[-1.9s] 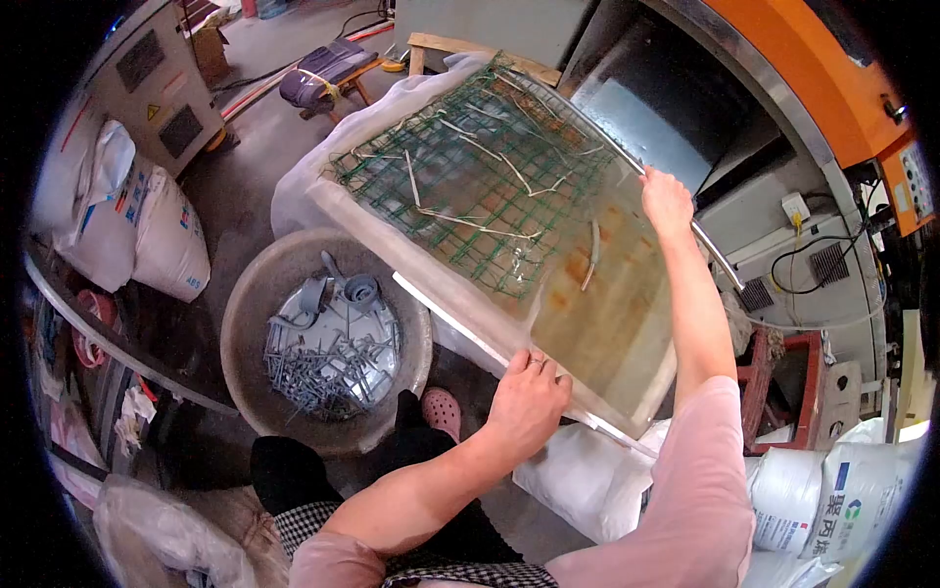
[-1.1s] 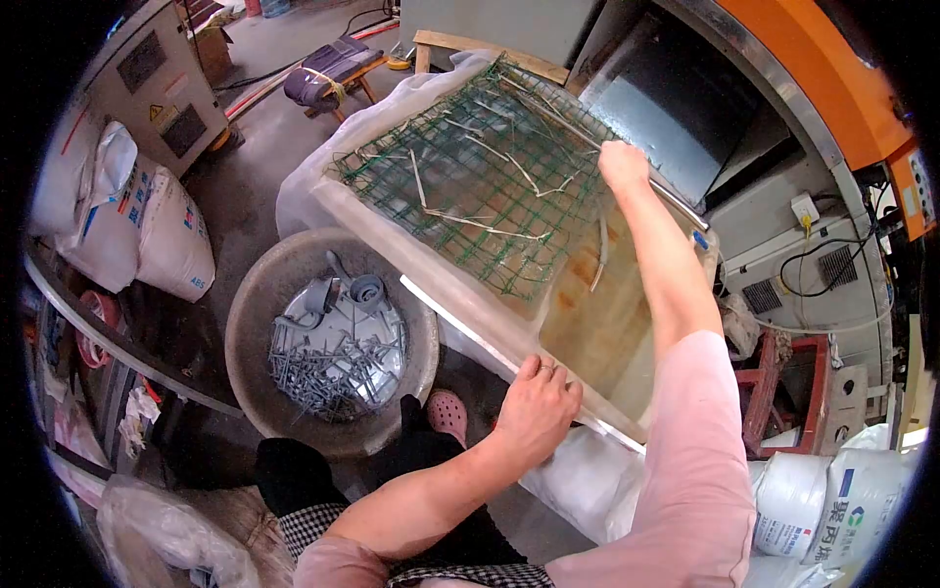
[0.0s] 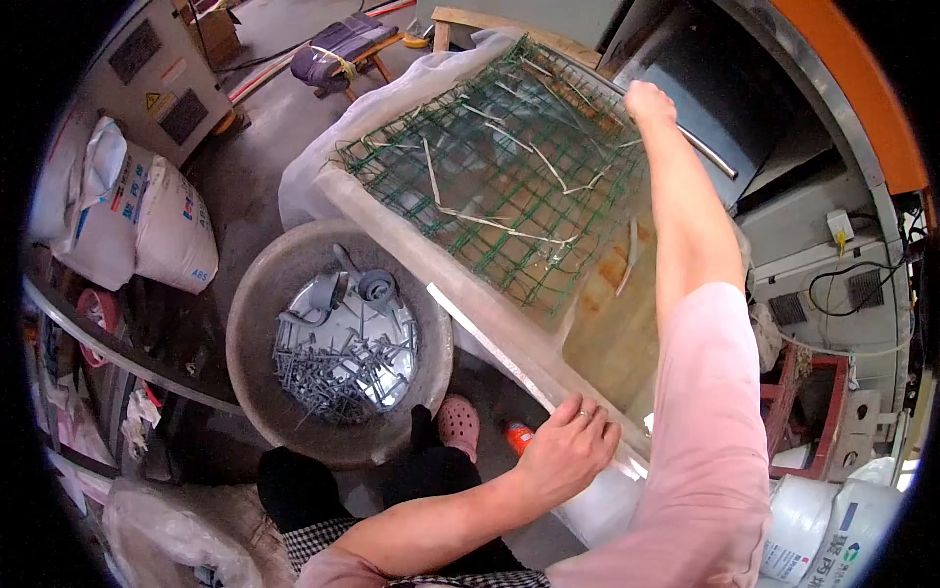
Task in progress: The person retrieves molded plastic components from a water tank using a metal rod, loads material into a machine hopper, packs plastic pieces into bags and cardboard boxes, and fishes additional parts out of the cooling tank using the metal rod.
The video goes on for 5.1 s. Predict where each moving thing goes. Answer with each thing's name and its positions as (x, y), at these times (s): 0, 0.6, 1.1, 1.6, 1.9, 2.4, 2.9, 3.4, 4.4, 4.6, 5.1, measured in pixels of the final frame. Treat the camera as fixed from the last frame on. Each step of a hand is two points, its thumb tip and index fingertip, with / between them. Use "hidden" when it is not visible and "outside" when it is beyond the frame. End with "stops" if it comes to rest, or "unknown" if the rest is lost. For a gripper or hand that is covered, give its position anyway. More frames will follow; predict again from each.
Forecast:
long metal rod: (637, 101) (681, 187) (675, 196) (636, 162) (633, 145) (633, 141) (691, 229) (758, 342) (838, 169) (845, 341) (757, 419)
white foam board: (532, 391) (533, 417) (551, 442) (533, 425) (527, 420) (524, 417) (533, 447) (640, 566) (713, 569) stops
left hand: (598, 443)/(594, 436) (589, 442)/(588, 434) (586, 446)/(590, 437) (585, 443)/(588, 437) (584, 444)/(585, 438) (584, 444)/(584, 437) (576, 442)/(579, 435) (642, 487)/(652, 447) (781, 267)/(750, 246) (778, 315)/(765, 295) (706, 407)/(710, 378)
right hand: (634, 96)/(633, 95) (688, 203)/(689, 197) (684, 215)/(683, 204) (646, 172)/(644, 177) (641, 151)/(640, 152) (638, 147)/(638, 149) (707, 261)/(706, 245) (769, 423)/(775, 411) (879, 435)/(913, 414) unknown

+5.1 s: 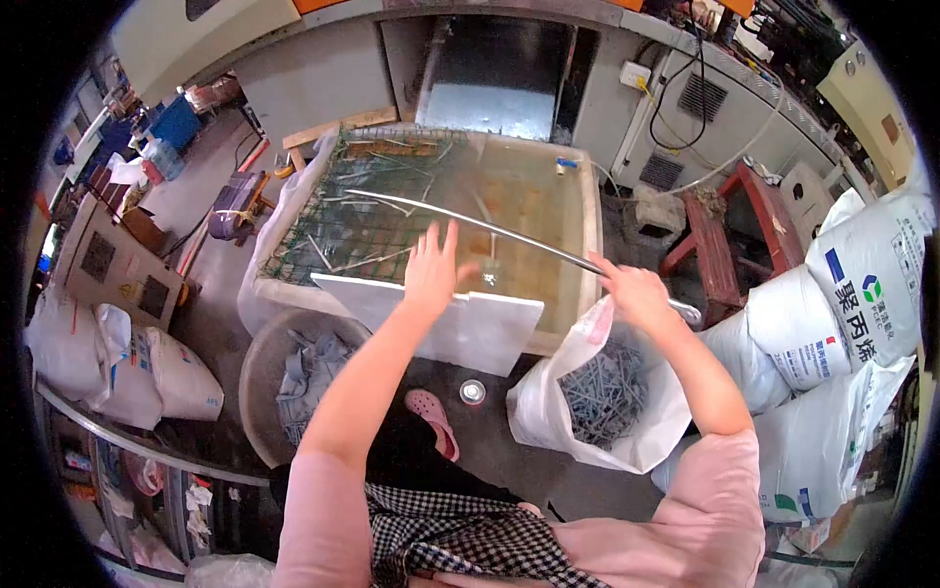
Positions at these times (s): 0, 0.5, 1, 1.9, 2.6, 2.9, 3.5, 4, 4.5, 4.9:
long metal rod: (526, 240) (604, 235) (588, 235) (617, 264) (541, 255) (492, 248) (529, 217) (467, 168) hidden hidden
white foam board: (436, 323) (401, 345) (417, 327) (427, 331) (424, 322) (419, 315) (428, 321) (432, 338) (404, 331) (404, 331)
left hand: (467, 257)/(452, 240) (459, 357)/(438, 319) (460, 326)/(438, 316) (471, 335)/(458, 326) (472, 329)/(461, 319) (470, 318)/(455, 311) (484, 320)/(469, 300) (465, 310)/(442, 269) (280, 416)/(247, 409) (240, 475)/(224, 473)
right hand: (607, 283)/(596, 256) (659, 295)/(660, 276) (644, 274)/(641, 254) (673, 293)/(669, 278) (577, 265)/(574, 257) (523, 258)/(518, 249) (649, 212)/(640, 202) (495, 221)/(489, 210) (394, 249)/(389, 239) (429, 203)/(418, 189)

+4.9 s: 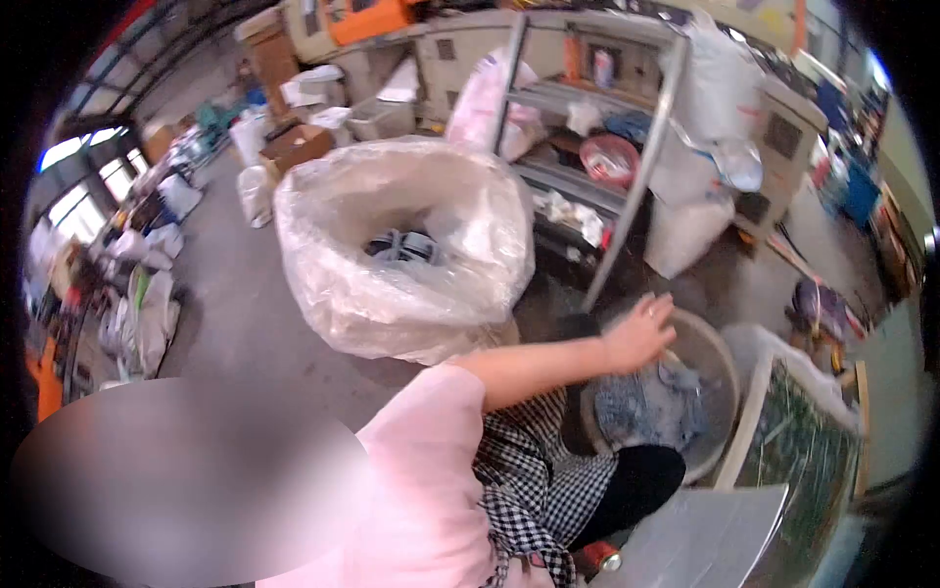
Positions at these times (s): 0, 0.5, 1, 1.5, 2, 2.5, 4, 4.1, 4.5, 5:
gray plastic ring part with curved handle: (694, 411) (694, 411) (694, 420) (694, 401) (719, 379) (716, 377) (702, 368) (703, 366) (713, 338) (710, 349)
left hand: (659, 350)/(665, 330) (619, 327)/(620, 310) (625, 322)/(639, 308) (640, 311)/(651, 297) (671, 349)/(694, 318) (703, 308)/(708, 354) (684, 345)/(687, 336) (683, 343)/(685, 336) (692, 338)/(682, 330) (705, 355)/(698, 347)
right hand: (792, 579)/(804, 568) (757, 403)/(760, 403) (690, 424)/(695, 423) (714, 382)/(709, 385) (744, 369)/(736, 366) (758, 370)/(735, 367) (716, 364)/(723, 367) (718, 362)/(729, 361) (712, 336)/(738, 334) (701, 361)/(725, 346)

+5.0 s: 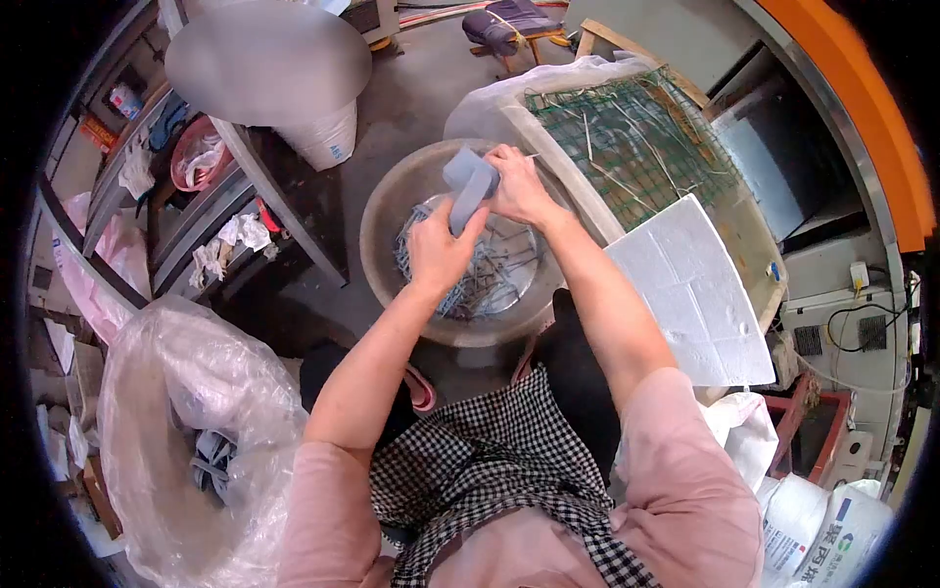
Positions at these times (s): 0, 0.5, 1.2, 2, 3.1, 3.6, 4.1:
gray plastic ring part with curved handle: (468, 179) (477, 188) (501, 143) (719, 295) hidden hidden hidden
left hand: (485, 214)/(464, 210) (493, 213)/(467, 221) (466, 197)/(459, 200) (474, 236)/(466, 235) (477, 243)/(468, 241) (479, 223)/(475, 203) (434, 268)/(426, 235)
right hand: (479, 207)/(482, 165) (480, 215)/(484, 187) (537, 176)/(538, 149) (717, 295)/(728, 296) (670, 270)/(666, 258) (653, 150)/(650, 145) (464, 202)/(492, 178)

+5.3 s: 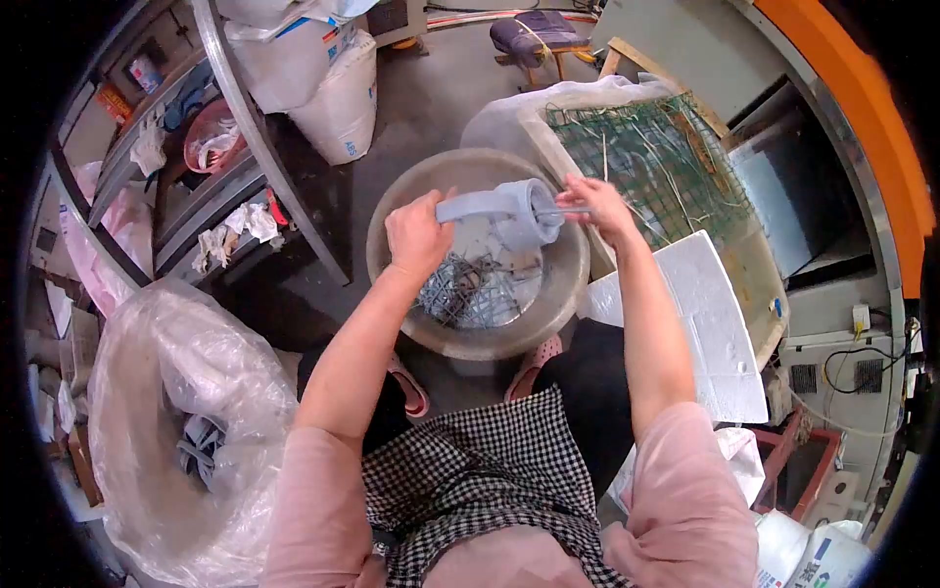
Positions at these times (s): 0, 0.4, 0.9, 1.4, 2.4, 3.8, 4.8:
white foam board: (690, 326) (690, 326) (690, 326) (690, 326) (690, 326) (651, 334) (670, 313)
gray plastic ring part with curved handle: (514, 212) (517, 216) (514, 219) (533, 217) (141, 423) hidden hidden
left hand: (450, 204)/(437, 210) (461, 203)/(444, 218) (466, 210)/(451, 223) (457, 187)/(523, 223) (132, 432)/(151, 435) (704, 354)/(741, 331) (469, 269)/(455, 228)
right hand: (570, 173)/(563, 183) (542, 215)/(527, 196) (524, 212)/(528, 207) (555, 202)/(545, 196) (510, 217)/(508, 193) (745, 407)/(747, 380) (510, 267)/(496, 242)

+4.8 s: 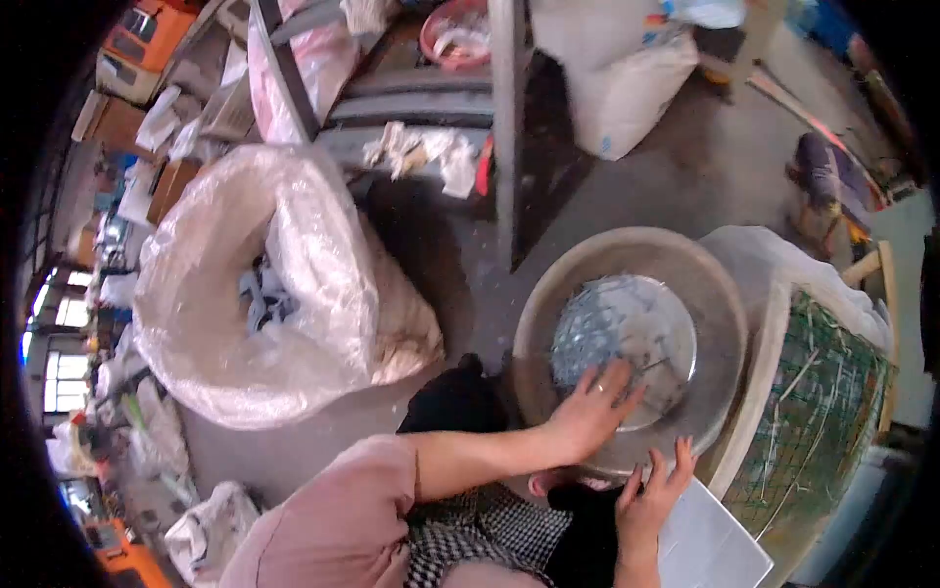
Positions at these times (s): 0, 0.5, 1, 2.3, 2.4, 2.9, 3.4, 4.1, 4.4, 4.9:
large clear plastic bag of parts: (276, 287) (276, 287) (276, 287) (201, 281) (204, 286) (112, 299) (139, 294) (149, 267) (148, 252) (136, 199)
left hand: (609, 424)/(635, 382) (504, 408)/(497, 363) (265, 429)/(275, 443) (191, 358)/(199, 382) (201, 356)/(201, 373) (103, 429)/(111, 428) (146, 425)/(154, 426) (192, 350)/(189, 301) (167, 332)/(174, 313) (156, 223)/(162, 221)
right hand: (636, 471)/(650, 444) (583, 462)/(592, 437) (384, 297)/(401, 283) (286, 208)/(309, 167) (271, 217)/(296, 190) (127, 171)/(134, 169) (165, 178)/(179, 167) (165, 190)/(166, 157) unknown

